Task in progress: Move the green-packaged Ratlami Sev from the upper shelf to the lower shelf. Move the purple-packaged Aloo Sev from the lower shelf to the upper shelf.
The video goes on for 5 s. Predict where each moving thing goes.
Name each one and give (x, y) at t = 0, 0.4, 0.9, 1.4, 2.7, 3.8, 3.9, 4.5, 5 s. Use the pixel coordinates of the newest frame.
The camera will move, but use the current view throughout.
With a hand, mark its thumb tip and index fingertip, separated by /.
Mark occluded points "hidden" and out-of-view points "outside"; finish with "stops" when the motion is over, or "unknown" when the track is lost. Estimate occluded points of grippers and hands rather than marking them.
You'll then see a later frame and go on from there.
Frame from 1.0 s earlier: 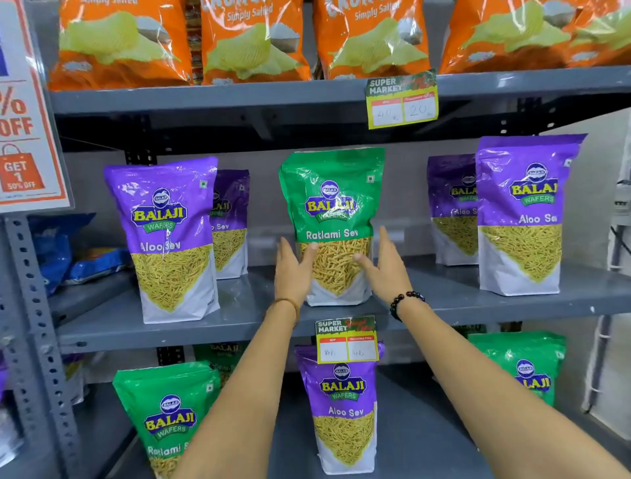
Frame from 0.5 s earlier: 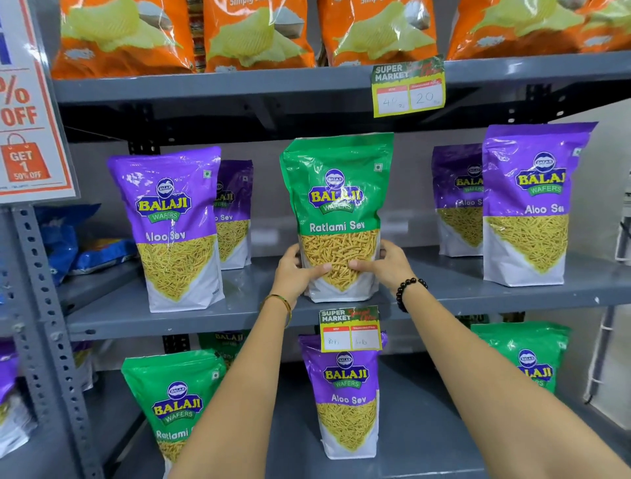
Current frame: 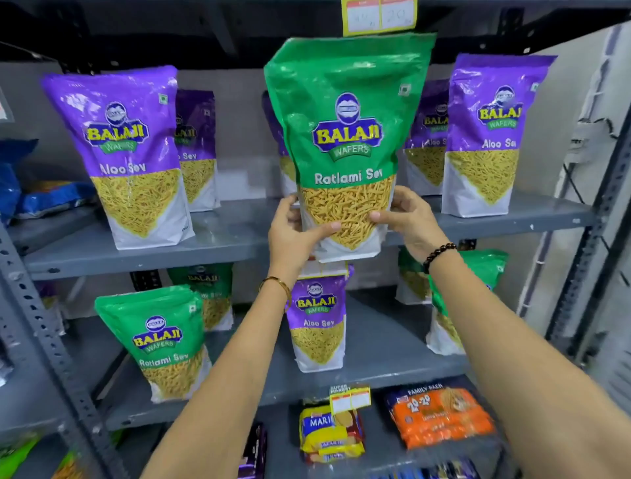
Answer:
green Balaji Ratlami Sev pouch: (347, 148) (403, 259) (396, 316) (387, 305) (384, 314) stops
purple Balaji Aloo Sev pouch: (317, 318) (317, 318) (317, 318) (317, 318) (301, 325) (250, 302) (239, 296) (285, 155) (312, 162)
left hand: (339, 225)/(311, 200) (399, 320)/(358, 285) (397, 362)/(368, 339) (383, 349)/(361, 327) (299, 365)/(286, 351) (244, 353)/(229, 320) (234, 349)/(218, 313) (268, 191)/(260, 183) (299, 194)/(298, 190)
right hand: (369, 219)/(375, 195) (420, 311)/(422, 285) (414, 356)/(417, 334) (402, 342)/(408, 325) (310, 362)/(322, 345) (277, 337)/(288, 316) (267, 332)/(280, 311) (313, 180)/(321, 171) (335, 183)/(332, 184)

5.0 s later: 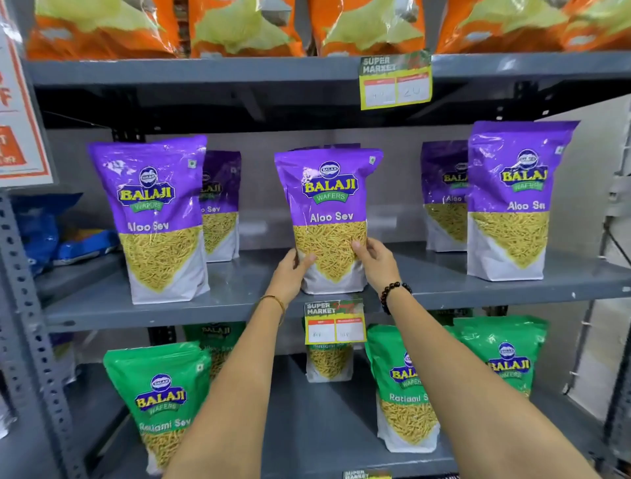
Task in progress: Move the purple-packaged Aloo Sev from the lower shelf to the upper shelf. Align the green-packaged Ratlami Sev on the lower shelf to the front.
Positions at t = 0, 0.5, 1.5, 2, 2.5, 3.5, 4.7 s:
green Balaji Ratlami Sev pouch: (404, 387) (404, 387) (404, 387) (404, 387) (404, 387) (407, 381) (334, 390)
left hand: (315, 253)/(315, 248) (322, 281)/(313, 262) (322, 281)/(311, 265) (322, 283)/(312, 263) (317, 291)/(287, 265) (390, 422)/(368, 399) (321, 450)/(310, 430)
right hand: (352, 243)/(349, 243) (341, 285)/(349, 257) (343, 284)/(354, 259) (343, 282)/(353, 256) (367, 283)/(383, 264) (417, 421)/(431, 395) (352, 444)/(361, 430)

